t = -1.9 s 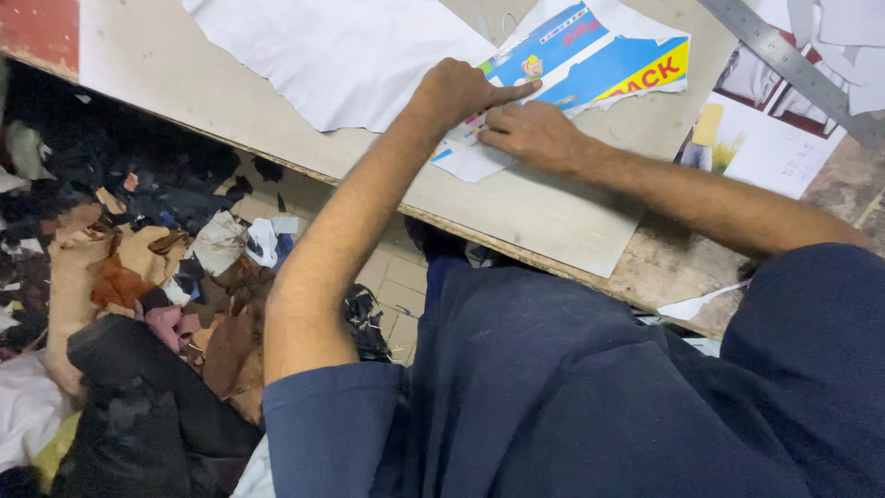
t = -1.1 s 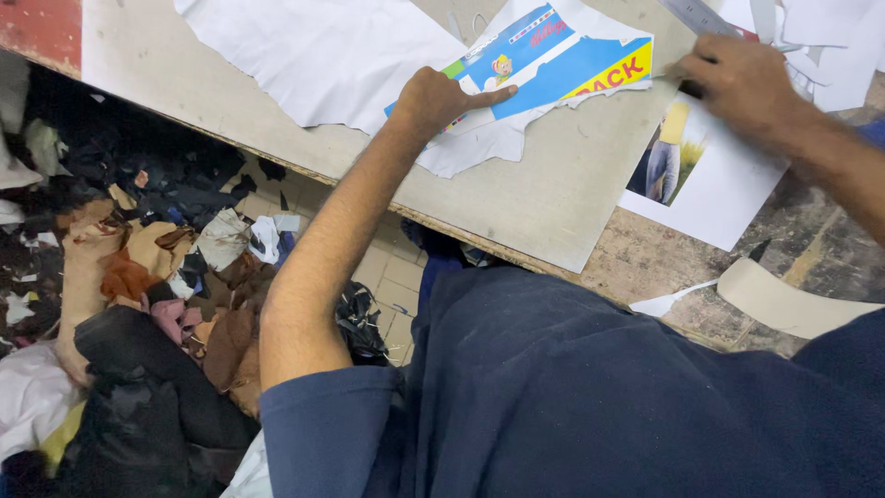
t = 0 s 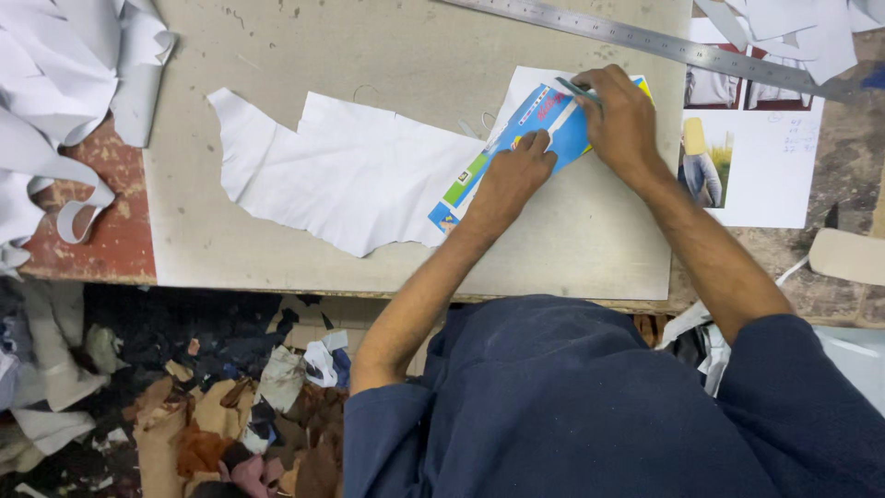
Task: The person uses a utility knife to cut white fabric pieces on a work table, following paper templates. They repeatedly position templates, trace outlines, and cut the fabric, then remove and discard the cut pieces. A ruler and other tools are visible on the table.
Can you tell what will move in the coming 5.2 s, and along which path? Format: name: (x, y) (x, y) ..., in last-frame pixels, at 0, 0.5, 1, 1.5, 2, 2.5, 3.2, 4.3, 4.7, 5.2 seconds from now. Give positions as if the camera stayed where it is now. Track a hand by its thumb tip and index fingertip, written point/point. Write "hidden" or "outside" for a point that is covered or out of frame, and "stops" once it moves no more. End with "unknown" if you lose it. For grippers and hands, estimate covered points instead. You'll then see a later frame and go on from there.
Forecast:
teal utility knife: (578, 90) (560, 84) (615, 99) (831, 9) hidden hidden (553, 88) (451, 223) (445, 213) (522, 245)
left hand: (528, 168)/(541, 156) (540, 159)/(564, 116) (536, 155)/(563, 106) (536, 148)/(559, 105) (494, 235)/(491, 201) (498, 242)/(493, 205) (483, 233)/(489, 196) (413, 219)/(410, 192) (412, 216)/(411, 190) (409, 223)/(406, 193)
right hand: (580, 97)/(578, 82) (576, 100)/(564, 82) (632, 112)/(621, 96) (723, 54)/(713, 49) (506, 166)/(487, 158) (470, 190)/(453, 188) (519, 148)/(502, 140) (462, 239)/(452, 219) (459, 231)/(450, 211) (543, 248)/(544, 241)

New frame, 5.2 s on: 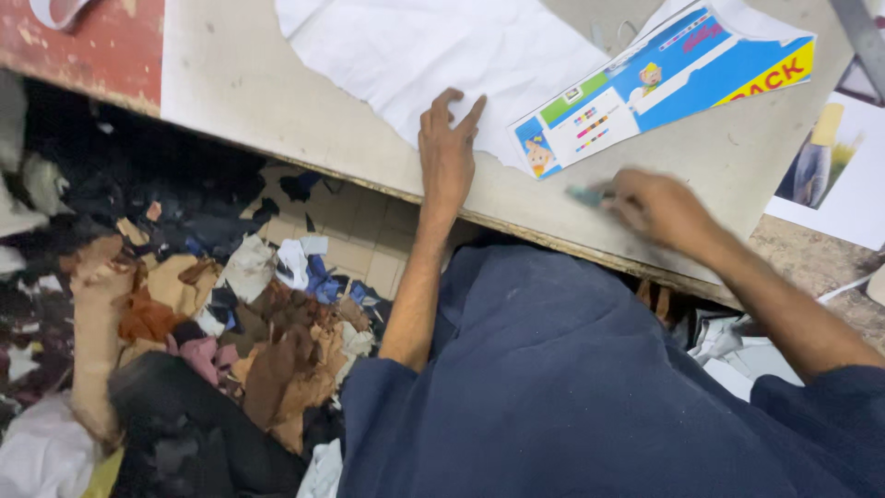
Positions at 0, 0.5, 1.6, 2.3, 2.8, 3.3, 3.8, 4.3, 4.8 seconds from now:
teal utility knife: (588, 196) (738, 38) (748, 77) (484, 93) (412, 79) (400, 69) (407, 71) (550, 130) (538, 121)
blue cereal-box template: (664, 87) (640, 96) hidden hidden hidden hidden hidden hidden hidden
beige cardboard template: hidden hidden outside (432, 56) (444, 40) (438, 37) (429, 24) (433, 41) (436, 48)
large white fabric piece: (436, 58) (436, 58) (447, 46) (444, 34) (440, 39) stops
left hand: (471, 138)/(482, 100) (511, 99)/(511, 53) (377, 17)/outside outside unknown
right hand: (612, 206)/(614, 199) (696, 101)/(738, 49) (737, 56)/(733, 8) (489, 104)/(469, 76) (408, 92)/(385, 42) (403, 84)/(382, 20) (416, 90)/(397, 37) (556, 134)/(544, 89) (555, 135)/(547, 78)

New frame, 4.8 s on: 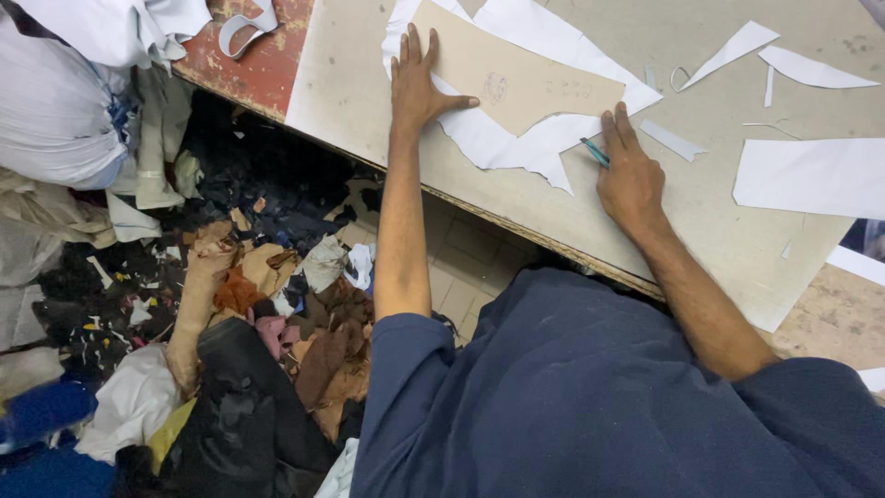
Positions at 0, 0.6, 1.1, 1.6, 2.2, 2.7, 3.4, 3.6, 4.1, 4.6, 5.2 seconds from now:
teal utility knife: (596, 152) (490, 24) (468, 14) hidden hidden (640, 97) (643, 182) (643, 208) (411, 43) (479, 103) (549, 135)
long tapered white fabric offcut: hidden hidden hidden (563, 43) (550, 26) outside stops
left hand: (481, 109)/(431, 23) (507, 100)/(435, 27) (499, 90)/(446, 28) (509, 106)/(434, 26) (504, 102)/(440, 23) (539, 103)/(621, 99) (514, 74)/(513, 67) (448, 34)/(444, 28) (440, 35)/(442, 18) (424, 41)/(442, 28) (523, 117)/(485, 75)
right hand: (611, 166)/(608, 114) (510, 36)/(498, 20) (446, 20)/outside (581, 80)/(572, 63) (643, 47)/(626, 36) (634, 119)/(651, 95) (689, 261)/(681, 255) (652, 219)/(641, 207) (425, 65)/(415, 48) (499, 124)/(485, 99) (582, 134)/(555, 132)

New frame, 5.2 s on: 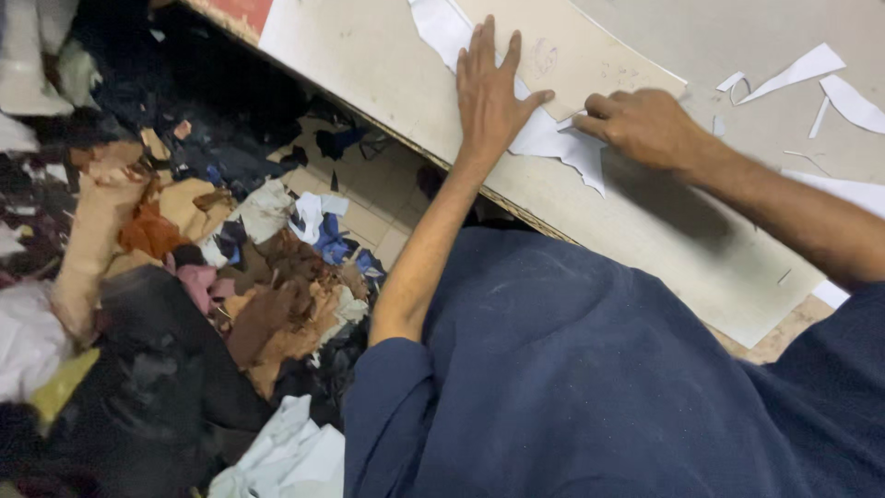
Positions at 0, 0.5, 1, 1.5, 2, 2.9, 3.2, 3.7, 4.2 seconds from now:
teal utility knife: (573, 122) (576, 110) (620, 101) (646, 139) outside (562, 32) (544, 52) (742, 226) hidden
white fabric panel with grey back: (843, 196) (843, 196) (843, 196) (843, 196) (843, 196) (843, 196) (843, 196) outside (781, 266)
left hand: (544, 94)/(513, 35) (552, 98)/(516, 41) (547, 98)/(512, 43) (550, 100)/(514, 26) (533, 54)/(517, 16) (526, 49)/outside (516, 60)/outside (556, 84)/(569, 28) (670, 267)/(702, 249)
right hand: (608, 128)/(579, 120) (612, 106)/(573, 108) (655, 110)/(630, 95) (679, 157)/(659, 137) outside outside (560, 66)/(548, 39) (742, 235)/(779, 224) (662, 293)/(715, 246)

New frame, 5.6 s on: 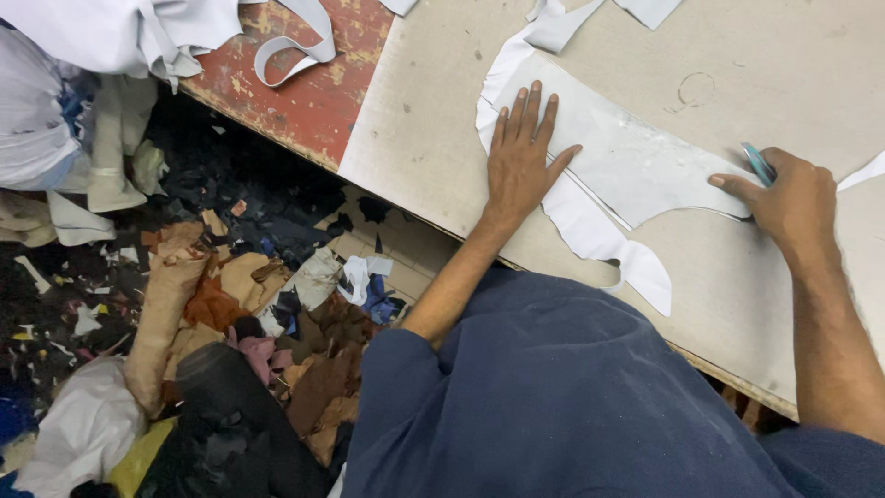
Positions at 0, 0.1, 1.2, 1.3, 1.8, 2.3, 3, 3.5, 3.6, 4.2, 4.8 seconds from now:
teal utility knife: (758, 163) (760, 165) hidden hidden hidden (701, 188) (715, 206) (682, 205) (680, 200) (695, 220) (845, 384)
beige cardboard template: hidden hidden hidden hidden hidden hidden hidden hidden hidden (632, 162) (881, 237)
large white fabric piece: (626, 150) (626, 150) (626, 150) (626, 150) (626, 150) (626, 150) (626, 150) (626, 150) (626, 150) (626, 150) (641, 133)
white fabric panel with grey back: (622, 155) (622, 155) (614, 147) (614, 147) (614, 147) (607, 142) (611, 164) (576, 159) (572, 157) (574, 168) (597, 153)
ragged white fabric strip: (588, 228) (588, 228) (588, 228) (588, 228) (588, 228) (589, 230) (594, 264) (594, 264) (594, 264) (594, 264) hidden
small curled white fabric scrap: (556, 25) (556, 25) (552, 6) (551, 9) outside outside outside stops
left hand: (578, 152)/(553, 99) (579, 152)/(553, 96) (585, 148)/(553, 90) (585, 149)/(554, 95) (573, 138)/(540, 78) (517, 201)/(515, 192) (508, 79)/(495, 72) (489, 73)/(482, 68) (485, 69)/(479, 68) (494, 67)/(487, 67) (532, 96)/(516, 83)
right hand: (711, 183)/(756, 188) (713, 184)/(758, 188) (536, 74)/(518, 70) (534, 83)/(518, 77) outside (681, 199)/(717, 156) (687, 229)/(715, 200) (672, 205)/(653, 211) (661, 204)/(642, 205) (679, 213)/(672, 208) (823, 369)/(834, 358)

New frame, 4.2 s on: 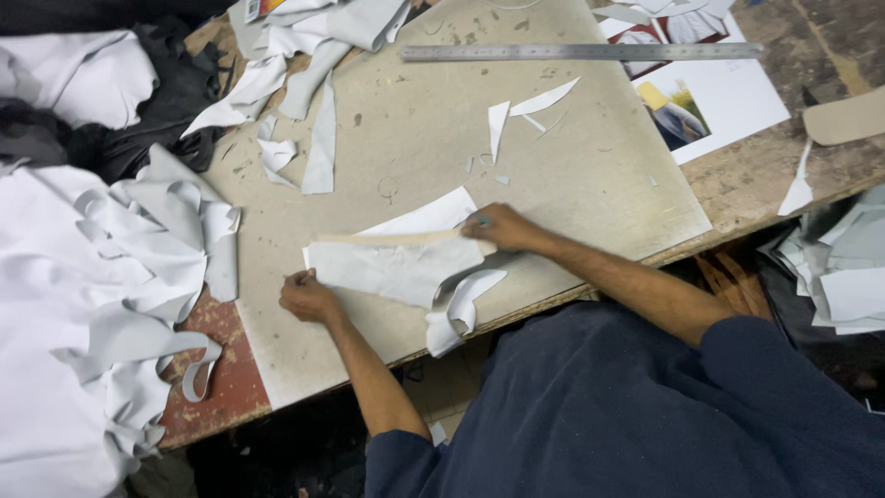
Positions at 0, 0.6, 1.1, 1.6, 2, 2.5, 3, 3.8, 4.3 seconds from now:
teal utility knife: (480, 223) (656, 210) (775, 266) outside (759, 363) (648, 177) (695, 146) (810, 140) (796, 95)
beige cardboard template: (401, 241) (546, 141) (546, 141) (546, 141) (546, 141) (546, 141) (546, 141) (761, 39) outside
large white fabric piece: (415, 221) (408, 217) (707, 311) outside outside hidden hidden hidden hidden
white fabric panel with grey back: (394, 268) (405, 246) (687, 313) outside outside hidden hidden hidden hidden
triangular white fabric scrap: (498, 127) (498, 127) (498, 127) (498, 127) (498, 127) (498, 127) (498, 127) (526, 127) (546, 144)
leaf-shaped white fabric scrap: (545, 98) (545, 98) (545, 98) (545, 98) (545, 98) (545, 98) (545, 98) (573, 110) (635, 136)
left hand: (308, 269)/(304, 273) (334, 263)/(318, 267) (726, 320)/(757, 305) outside (636, 336)/(639, 327) (607, 339)/(610, 334) (547, 331)/(546, 322) (608, 197)/(594, 140) (528, 112)/(472, 97)
right hand: (464, 231)/(466, 230) (631, 217)/(636, 203) (671, 325)/(676, 294) (877, 296)/(874, 302) (755, 332)/(753, 333) (634, 194)/(655, 162) (657, 163)/(673, 150) (754, 148)/(776, 133) (772, 100)/(812, 79)

